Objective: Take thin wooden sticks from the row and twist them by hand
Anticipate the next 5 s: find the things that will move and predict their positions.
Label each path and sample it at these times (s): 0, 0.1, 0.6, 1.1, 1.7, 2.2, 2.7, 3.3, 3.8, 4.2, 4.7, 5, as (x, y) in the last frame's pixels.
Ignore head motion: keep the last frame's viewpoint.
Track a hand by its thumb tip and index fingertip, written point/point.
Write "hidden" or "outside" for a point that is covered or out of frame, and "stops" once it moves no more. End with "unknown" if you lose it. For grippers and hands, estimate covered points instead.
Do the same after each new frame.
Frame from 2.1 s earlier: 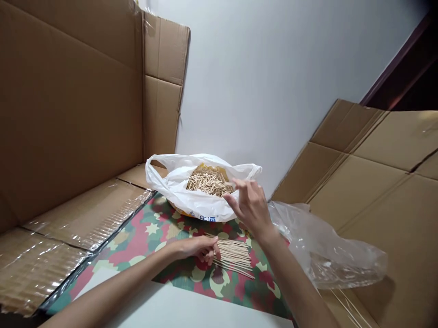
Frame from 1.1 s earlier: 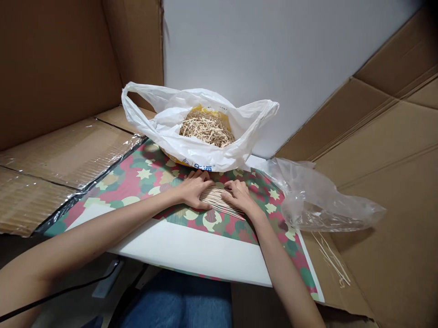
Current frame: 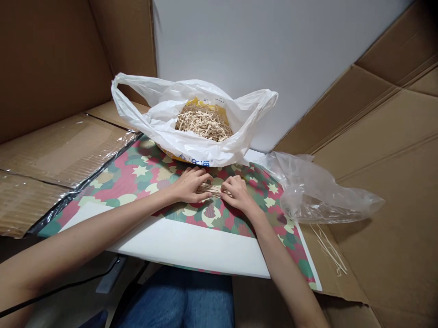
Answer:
thin pliable wooden sticks: hidden hidden hidden hidden (221, 195) (216, 197) (215, 202) (208, 191) (213, 187) (214, 188) (219, 201) (217, 205)
left hand: (211, 194)/(212, 183) (212, 189)/(212, 183) (214, 188)/(212, 191) (214, 188)/(210, 189) (209, 192)/(206, 192) (211, 193)/(208, 193) (212, 189)/(208, 190) (199, 174)/(196, 175) (208, 180)/(205, 181) (210, 181)/(204, 189) (214, 196)/(219, 193) (216, 192)/(215, 193)
right hand: (223, 191)/(223, 195) (225, 190)/(224, 193) (228, 186)/(229, 190) (236, 182)/(236, 187) (223, 188)/(224, 190) (220, 197)/(223, 200) (215, 200)/(218, 203) (247, 179)/(246, 184) (226, 183)/(221, 191) (219, 195)/(221, 199) (217, 196)/(218, 199) (214, 195)/(214, 198)

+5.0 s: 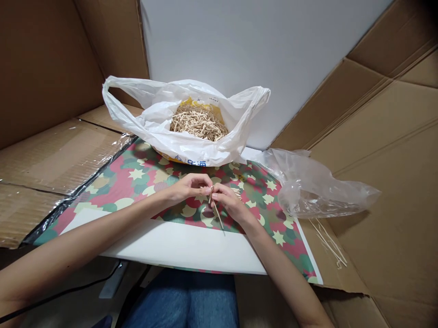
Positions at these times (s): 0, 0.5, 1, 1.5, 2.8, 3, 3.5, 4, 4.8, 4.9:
thin pliable wooden sticks: (215, 205) (215, 204) (206, 188) (210, 179) (214, 190) (216, 188) (209, 194) (209, 194) (214, 190) (212, 190)
left hand: (213, 192)/(212, 193) (213, 189)/(213, 189) (203, 171)/(200, 172) (206, 171)/(202, 172) (214, 194)/(214, 194) (216, 189)/(214, 192) (210, 199)/(205, 201) (212, 196)/(205, 199) (216, 191)/(211, 194) (216, 193)/(211, 195)
right hand: (212, 195)/(212, 198) (212, 193)/(213, 195) (210, 197)/(212, 201) (224, 183)/(223, 189) (215, 191)/(217, 198) (218, 190)/(220, 194) (212, 199)/(212, 203) (211, 196)/(213, 200) (215, 193)/(217, 196) (215, 192)/(218, 196)

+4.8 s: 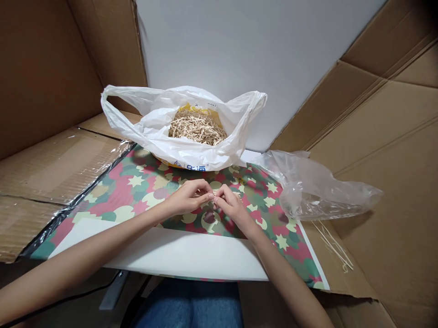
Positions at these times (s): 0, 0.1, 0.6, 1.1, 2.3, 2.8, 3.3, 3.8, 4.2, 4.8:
left hand: (216, 196)/(211, 199) (217, 198)/(212, 200) (212, 199)/(209, 204) (210, 195)/(207, 199) (212, 197)/(212, 199) (206, 192)/(205, 196) (213, 196)/(211, 200) (211, 197)/(210, 201) (216, 205)/(218, 197) (217, 207)/(215, 204)
right hand: (215, 198)/(217, 201) (215, 197)/(219, 201) (216, 196)/(214, 202) (218, 196)/(220, 200) (214, 198)/(219, 203) (215, 202)/(219, 205) (213, 199)/(214, 202) (218, 198)/(219, 208) (215, 202)/(220, 212) (216, 201)/(219, 201)

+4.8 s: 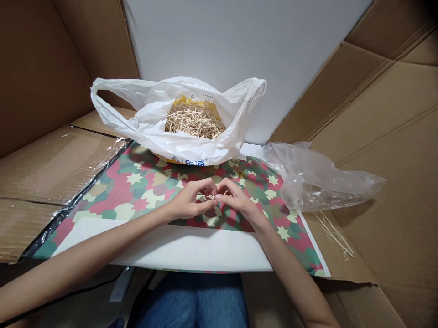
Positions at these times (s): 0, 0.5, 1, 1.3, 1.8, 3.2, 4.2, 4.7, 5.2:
left hand: (217, 201)/(215, 199) (217, 205)/(211, 200) (220, 201)/(212, 197) (216, 198)/(212, 195) (214, 190)/(210, 193) (209, 193)/(207, 197) (206, 201)/(207, 202) (211, 195)/(210, 199) (210, 200)/(211, 204)
right hand: (216, 195)/(219, 195) (218, 201)/(222, 204) (218, 197)/(224, 202) (221, 197)/(225, 201) (217, 189)/(218, 192) (213, 196)/(211, 200) (213, 201)/(218, 212) stops

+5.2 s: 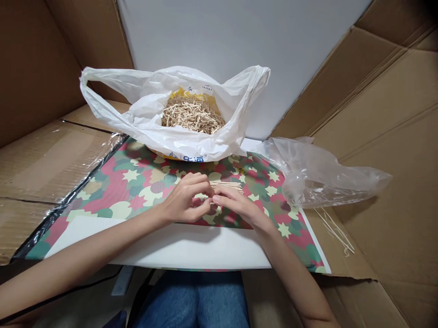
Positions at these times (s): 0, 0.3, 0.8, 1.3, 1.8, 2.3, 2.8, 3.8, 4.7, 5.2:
bunch of thin wooden sticks: (220, 186) (220, 186) (220, 186) (220, 186) (220, 186) (220, 186) (220, 186) (212, 189) (208, 187) (210, 192)
thin pliable wooden sticks: (211, 200) (216, 202) (218, 197) (216, 203) (215, 204) (224, 197) (212, 135) hidden hidden hidden
left hand: (209, 198)/(210, 202) (210, 197)/(210, 201) (208, 193)/(213, 194) (214, 205)/(210, 205) (212, 196)/(200, 209) (206, 185)/(196, 198) (200, 173)/(195, 185) (201, 183)/(203, 184) (200, 183)/(202, 185) unknown
right hand: (214, 198)/(217, 208) (217, 198)/(220, 208) (226, 183)/(218, 196) (219, 199)/(223, 210) (221, 201)/(226, 213) (225, 194)/(228, 204) (218, 124)/(211, 142) (224, 181)/(224, 186) (221, 183)/(221, 187) unknown

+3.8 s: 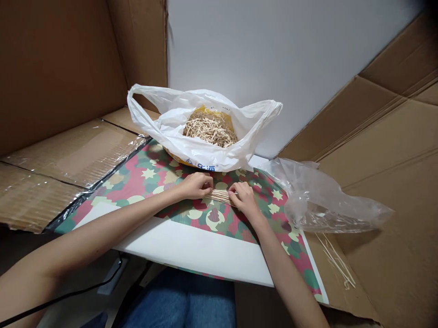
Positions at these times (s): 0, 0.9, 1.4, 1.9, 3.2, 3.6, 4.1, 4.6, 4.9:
bunch of thin wooden sticks: (220, 196) (217, 194) (218, 199) (219, 205) (227, 194) stops
thin pliable wooden sticks: hidden hidden hidden hidden (220, 196) (225, 204) (221, 193) (226, 185) (225, 196)

